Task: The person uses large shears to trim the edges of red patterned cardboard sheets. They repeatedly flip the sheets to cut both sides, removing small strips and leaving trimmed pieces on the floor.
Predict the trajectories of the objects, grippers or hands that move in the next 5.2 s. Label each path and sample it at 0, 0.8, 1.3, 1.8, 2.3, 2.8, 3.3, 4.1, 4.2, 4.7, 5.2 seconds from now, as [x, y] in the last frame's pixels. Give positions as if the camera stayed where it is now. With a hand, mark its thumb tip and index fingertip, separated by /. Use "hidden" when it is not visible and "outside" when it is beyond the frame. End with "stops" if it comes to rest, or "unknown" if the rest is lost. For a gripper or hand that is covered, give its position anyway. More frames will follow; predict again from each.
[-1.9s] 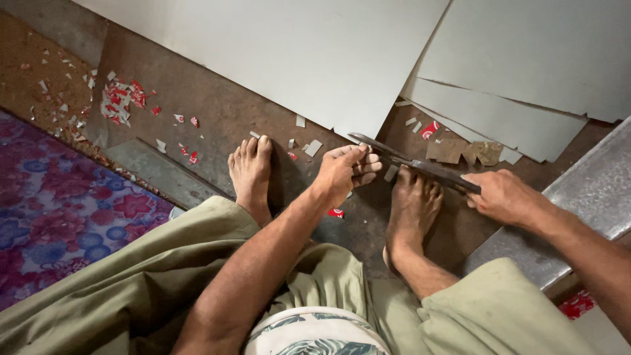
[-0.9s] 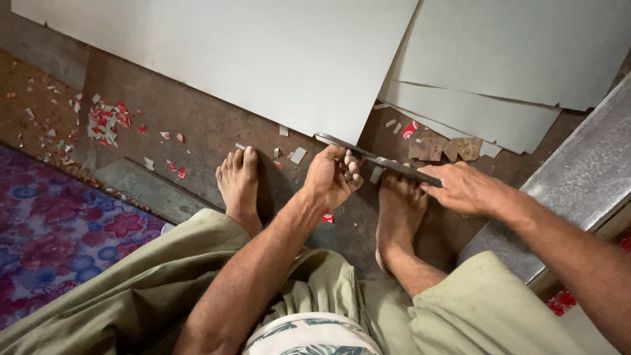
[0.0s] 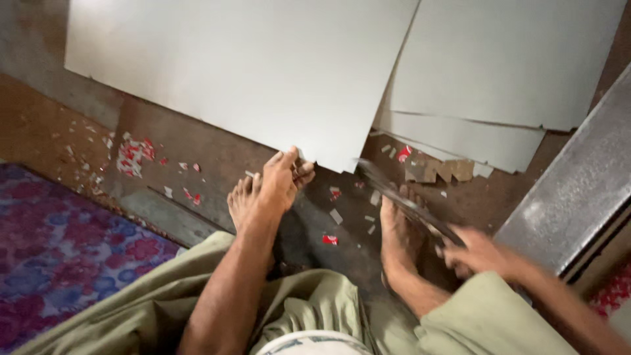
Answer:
large metal shears: [406, 204] hidden hidden [437, 225] [437, 225] [437, 225] [437, 225] [437, 225] [437, 225] [437, 225] [450, 222]
red patterned sheet with white back: [246, 64] outside outside outside [178, 8] [225, 26] [243, 31] [243, 40] [240, 28] [250, 17] [270, 11]
small brown notched marking template: [439, 171] [439, 171] [439, 171] [439, 171] [445, 168] [452, 166] [429, 133] [428, 113] [413, 150] [408, 160] [408, 160]
left hand: [292, 146]/[298, 153] [315, 137]/[300, 93] [279, 94]/[267, 66] [399, 37]/outside [350, 122]/[354, 117] [353, 138]/[362, 138] [373, 136]/[379, 142] [377, 131]/[383, 133] [377, 129]/[381, 131] [383, 121]/[388, 122] [416, 106]/[427, 111]
right hand: [431, 245]/[419, 223] [412, 142]/[418, 133] [368, 186]/[372, 162] [348, 182]/[371, 165] [123, 111]/[128, 90] [416, 178]/[417, 171] [433, 133]/[425, 124] [419, 118]/[417, 117] [399, 174]/[401, 171] [363, 226]/[376, 197] [371, 237]/[377, 201]

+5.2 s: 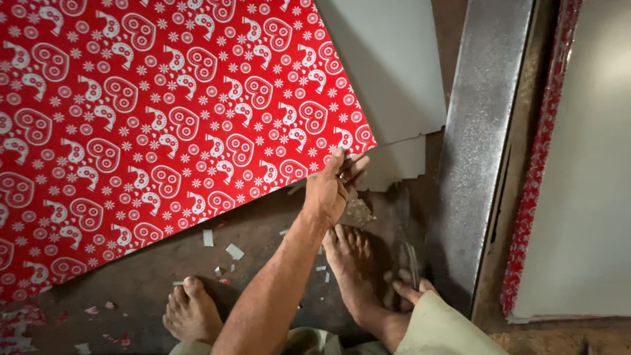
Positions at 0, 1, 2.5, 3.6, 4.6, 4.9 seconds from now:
large metal shears: [405, 242] [376, 176] [353, 218] [292, 234] [383, 200] [378, 200]
red patterned sheet with white back: [168, 113] [173, 121] [135, 175] [174, 185] [67, 136] [48, 116]
left hand: [337, 152]/[347, 152] [349, 148]/[354, 150] [278, 221]/[271, 221] [286, 223]/[293, 222] [263, 182]/[247, 147] [232, 213]/[229, 183]
right hand: [344, 274]/[337, 240] [374, 235]/[374, 202] [409, 224]/[378, 202] [368, 215]/[356, 206] [410, 231]/[421, 233] [405, 200]/[408, 191]

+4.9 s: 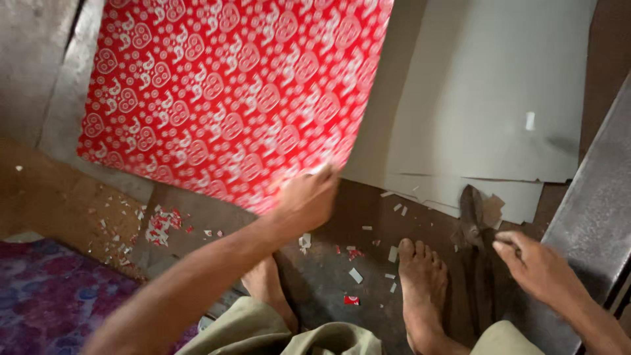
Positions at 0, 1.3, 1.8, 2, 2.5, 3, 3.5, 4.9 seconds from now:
large metal shears: [475, 242] [475, 242] [475, 242] [475, 242] [475, 242] [475, 242] [475, 242] [518, 248]
red patterned sheet with white back: [232, 89] [236, 94] [286, 91] [331, 66] [281, 66] [281, 81] [280, 83] [277, 107]
left hand: [323, 199]/[329, 174] [216, 204]/[233, 208] [210, 158]/[212, 162] [255, 144]/[263, 144] [298, 243]/[290, 237] [312, 249]/[307, 247] [312, 254]/[307, 248] [322, 252]/[313, 243]
right hand: [498, 246]/[504, 240] [455, 64]/[458, 67] [524, 178]/[526, 178] [443, 221]/[436, 222] [453, 168]/[457, 168] [502, 132]/[501, 124] [491, 149]/[494, 127] [480, 257]/[507, 245]

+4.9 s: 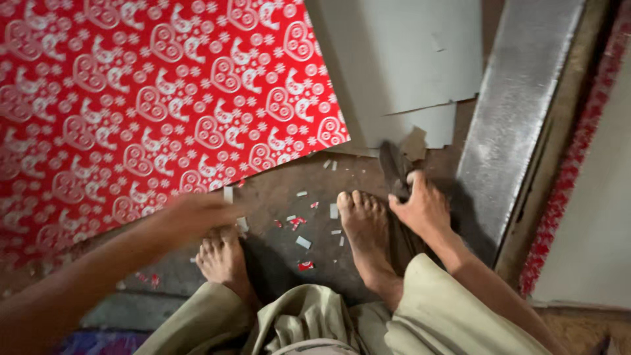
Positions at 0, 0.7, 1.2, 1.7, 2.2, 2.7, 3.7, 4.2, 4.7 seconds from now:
large metal shears: [400, 189] [383, 204] [383, 204] [383, 204] [383, 204] [383, 204] [392, 149] [379, 132] [376, 133]
red patterned sheet with white back: [163, 99] [159, 102] [181, 106] [182, 113] [173, 109] [175, 92] [193, 86] [191, 94] [189, 94]
small brown notched marking template: [413, 145] [425, 149] [393, 130] [377, 138] [368, 106] [409, 157] stops
left hand: [258, 230]/[248, 224] [334, 139]/[341, 143] [340, 141]/[343, 139] [343, 141]/[348, 142] [337, 139]/[338, 136] [337, 130]/[340, 128] [359, 109]/[360, 106] [365, 109]/[366, 107] [369, 107]/[375, 112]
right hand: [390, 193]/[409, 177] [411, 149]/[435, 133] [398, 129]/[384, 121] [377, 135]/[370, 128] [365, 116]/[363, 114] [409, 234]/[429, 206] [401, 225]/[400, 186] [388, 205]/[383, 183] [388, 207]/[384, 179]

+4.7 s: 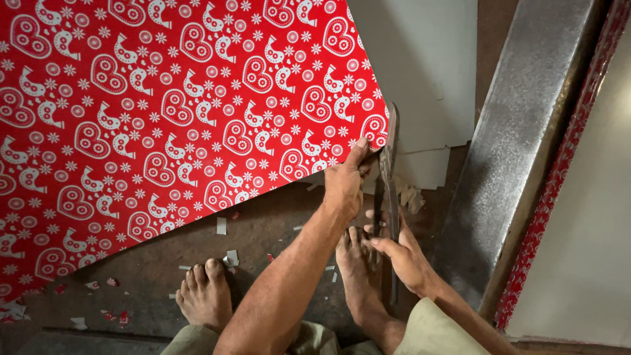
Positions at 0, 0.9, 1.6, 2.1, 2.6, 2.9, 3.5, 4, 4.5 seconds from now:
large metal shears: [387, 177] [389, 175] [389, 176] [387, 177] [380, 196] [383, 217] [353, 204] [344, 207] [345, 205]
red patterned sheet with white back: [177, 108] [184, 119] [186, 124] [185, 124] [170, 120] [112, 141] [146, 176] [163, 180] [158, 180]
left hand: [363, 140]/[368, 144] [364, 140]/[365, 141] [365, 142]/[366, 143] [364, 142]/[370, 145] [341, 157]/[342, 154] [275, 199]/[283, 199] [279, 205]/[280, 207] [280, 208]/[283, 212] [279, 210]/[281, 213]
right hand: [377, 240]/[373, 211] [380, 240]/[376, 208] [379, 241]/[379, 206] [377, 241]/[379, 206] [395, 266]/[385, 223] [430, 248]/[406, 215] [409, 215]/[376, 194] [389, 216]/[373, 194] [396, 208]/[383, 195]

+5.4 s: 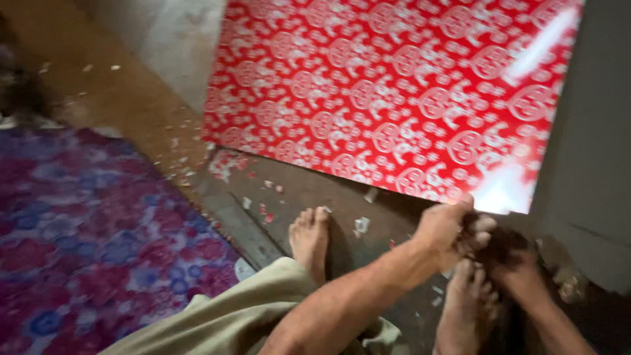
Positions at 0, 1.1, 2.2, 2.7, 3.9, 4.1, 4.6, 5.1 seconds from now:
large metal shears: hidden [512, 299] [512, 299] [512, 299] [512, 299] [512, 299] [500, 306] [534, 311]
red patterned sheet with white back: [389, 89] [451, 41] [371, 81] [387, 83] [407, 87] [416, 79] [441, 85] [435, 68]
small brown notched marking template: [564, 281] [564, 281] [564, 281] [564, 281] [589, 212] [565, 279] [573, 286] [573, 286]
left hand: [469, 193]/[479, 206] [354, 154]/[343, 135] [446, 188]/[456, 191] [477, 216]/[483, 226] [488, 222]/[492, 227] [491, 220]/[494, 224] [501, 207]/[510, 224] [509, 194]/[504, 210]
right hand: [483, 244]/[483, 230] [458, 267]/[464, 272] [275, 154]/[299, 152] [563, 263]/[585, 244] [557, 210]/[546, 214] [527, 279]/[521, 273] outside/[535, 349] [538, 335]/[542, 332]

